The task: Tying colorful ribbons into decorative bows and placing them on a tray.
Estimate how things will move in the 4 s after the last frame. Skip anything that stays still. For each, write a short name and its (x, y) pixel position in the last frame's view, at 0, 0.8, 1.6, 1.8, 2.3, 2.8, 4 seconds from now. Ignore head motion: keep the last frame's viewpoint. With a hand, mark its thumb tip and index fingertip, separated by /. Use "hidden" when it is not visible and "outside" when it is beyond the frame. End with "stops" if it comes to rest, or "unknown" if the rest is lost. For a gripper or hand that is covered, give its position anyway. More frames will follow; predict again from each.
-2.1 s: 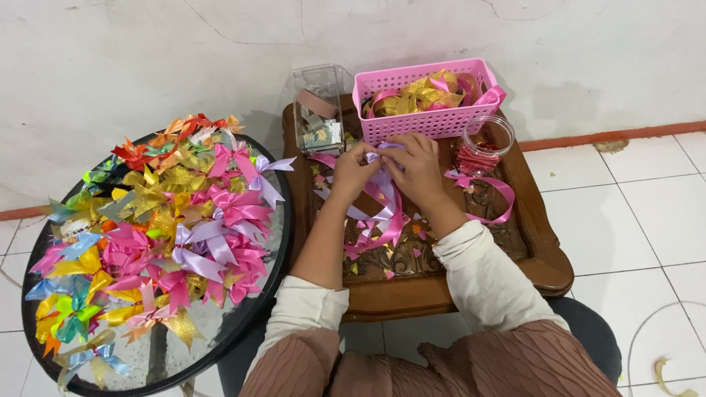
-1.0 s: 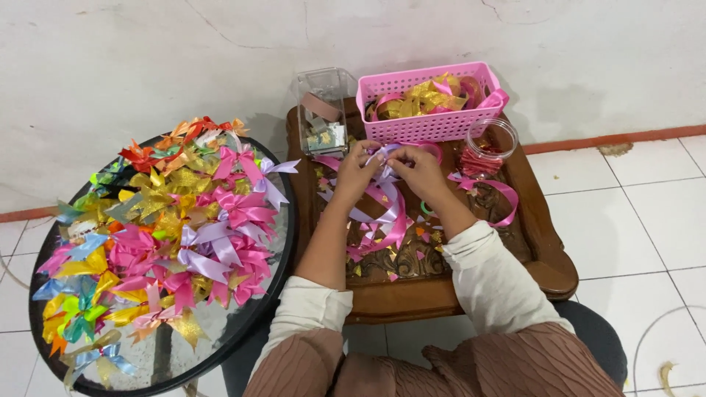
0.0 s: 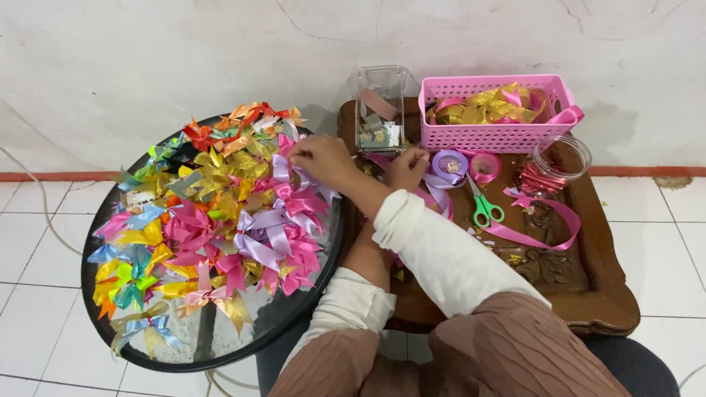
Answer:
lavender ribbon bow: (285, 170) (299, 159) stops
pink satin ribbon strip: (377, 161) (377, 161) (377, 161) (377, 161) (377, 161) (414, 189) (428, 155)
left hand: (427, 158)/(428, 156) (425, 151)/(426, 151) (439, 159)/(439, 159) (422, 151)/(427, 155) (419, 153)/(424, 156) (421, 150)/(426, 154) (442, 154)/(442, 146)
right hand: (289, 161)/(287, 158) (433, 149)/(427, 140) (457, 156)/(437, 152) (444, 167)/(441, 161) (430, 188)/(430, 181) (421, 195)/(423, 190) (442, 169)/(443, 160)

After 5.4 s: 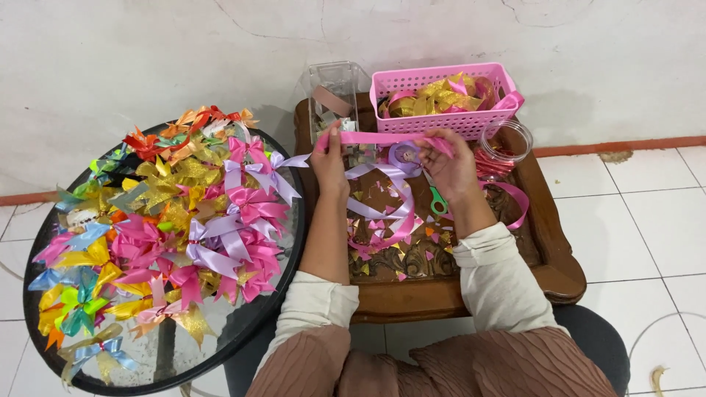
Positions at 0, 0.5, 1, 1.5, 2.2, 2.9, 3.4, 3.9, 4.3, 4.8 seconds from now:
pink satin ribbon strip: (381, 138) (374, 138) (373, 148) (395, 101) (382, 137) (385, 140) (377, 141) (389, 145) stops
left hand: (334, 128)/(335, 120) (339, 130)/(334, 127) (350, 132)/(349, 125) (335, 133)/(375, 122) (395, 149)/(390, 134) (394, 145)/(392, 135) (377, 140)/(377, 134) (394, 148)/(392, 143) stops
right hand: (450, 129)/(429, 129) (415, 145)/(409, 137) (416, 138)/(419, 159) (429, 132)/(415, 127) (405, 152)/(406, 122) (405, 150)/(394, 145) (413, 140)/(393, 136) (403, 148)/(399, 144) (404, 151)/(409, 142) (401, 148)/(406, 144)

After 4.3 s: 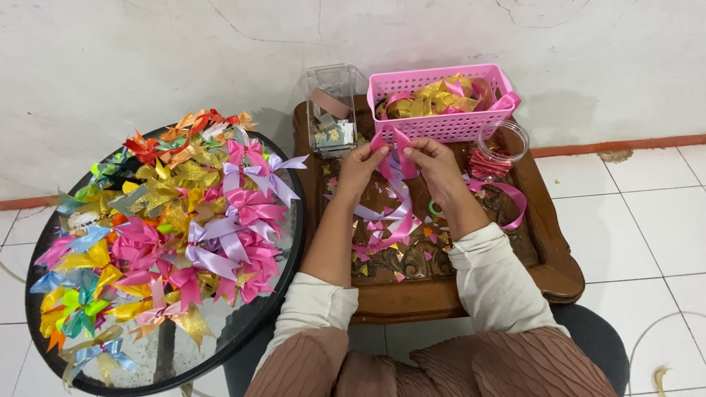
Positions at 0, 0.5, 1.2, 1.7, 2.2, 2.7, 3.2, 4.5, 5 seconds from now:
right hand: (401, 152)/(406, 144) (398, 149)/(403, 145) (400, 146)/(405, 144) (401, 144)/(406, 144) (389, 153)/(392, 151) (392, 150)/(391, 153) (386, 157)/(388, 157) stops

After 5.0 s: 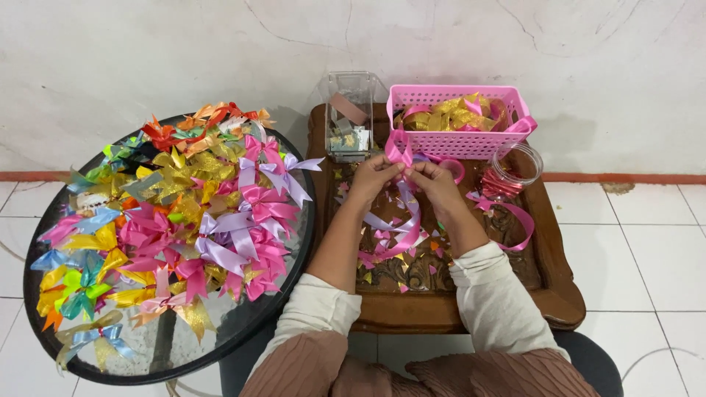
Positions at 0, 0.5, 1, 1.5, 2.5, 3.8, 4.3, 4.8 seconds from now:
pink satin ribbon strip: (398, 152) (397, 158) (401, 159) (403, 160) (397, 156) (406, 168) (398, 168) (400, 162)
right hand: (402, 171)/(404, 172) (409, 170)/(408, 170) (410, 164)/(408, 170) (409, 166)/(409, 171) (432, 155)/(428, 160) (418, 160)/(417, 153) (408, 167)/(406, 163) (412, 168)/(407, 163)

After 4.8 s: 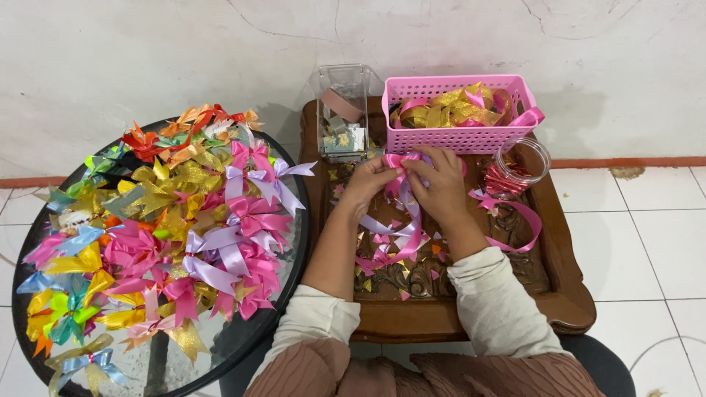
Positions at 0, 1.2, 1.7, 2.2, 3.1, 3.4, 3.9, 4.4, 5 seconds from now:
pink satin ribbon strip: (398, 165) (382, 150) (375, 147) (381, 153) (402, 162) (404, 169) stops
left hand: (406, 169)/(403, 162) (381, 149)/(379, 153) (376, 145)/(373, 145) (382, 150)/(380, 151) (400, 161)/(397, 163) (413, 170)/(408, 172) (410, 174)/(410, 166) (404, 179)/(409, 166) (415, 180)/(412, 171)
right hand: (411, 171)/(405, 166) (417, 167)/(420, 160) (425, 174)/(426, 168) (417, 180)/(417, 175) (427, 165)/(419, 151) (413, 169)/(412, 156) (414, 166)/(415, 161) (411, 173)/(412, 169) (413, 171)/(413, 169)

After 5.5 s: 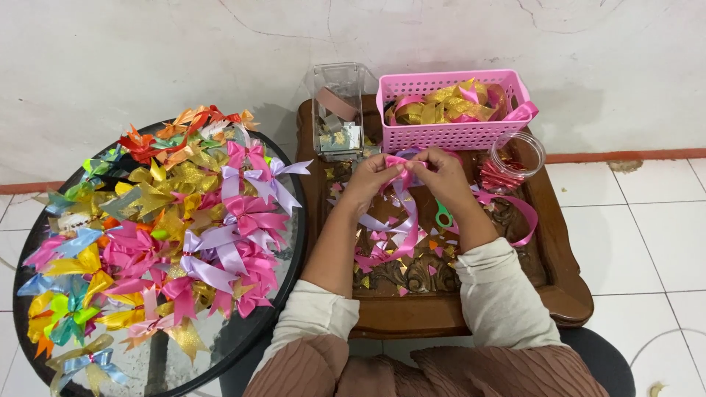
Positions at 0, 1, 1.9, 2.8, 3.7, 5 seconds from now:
pink satin ribbon strip: (402, 167) (399, 159) (402, 166) (398, 155) (385, 153) (400, 173)
left hand: (406, 168)/(402, 165) (396, 161)/(396, 154) (394, 170)/(403, 162) (391, 159)/(392, 151) (380, 151)/(378, 145) (401, 171)/(398, 164)
right hand: (406, 167)/(409, 166) (416, 155)/(415, 153) (407, 162)/(409, 160) (404, 165)/(404, 164) (380, 171)/(382, 171) (403, 179)/(404, 173)

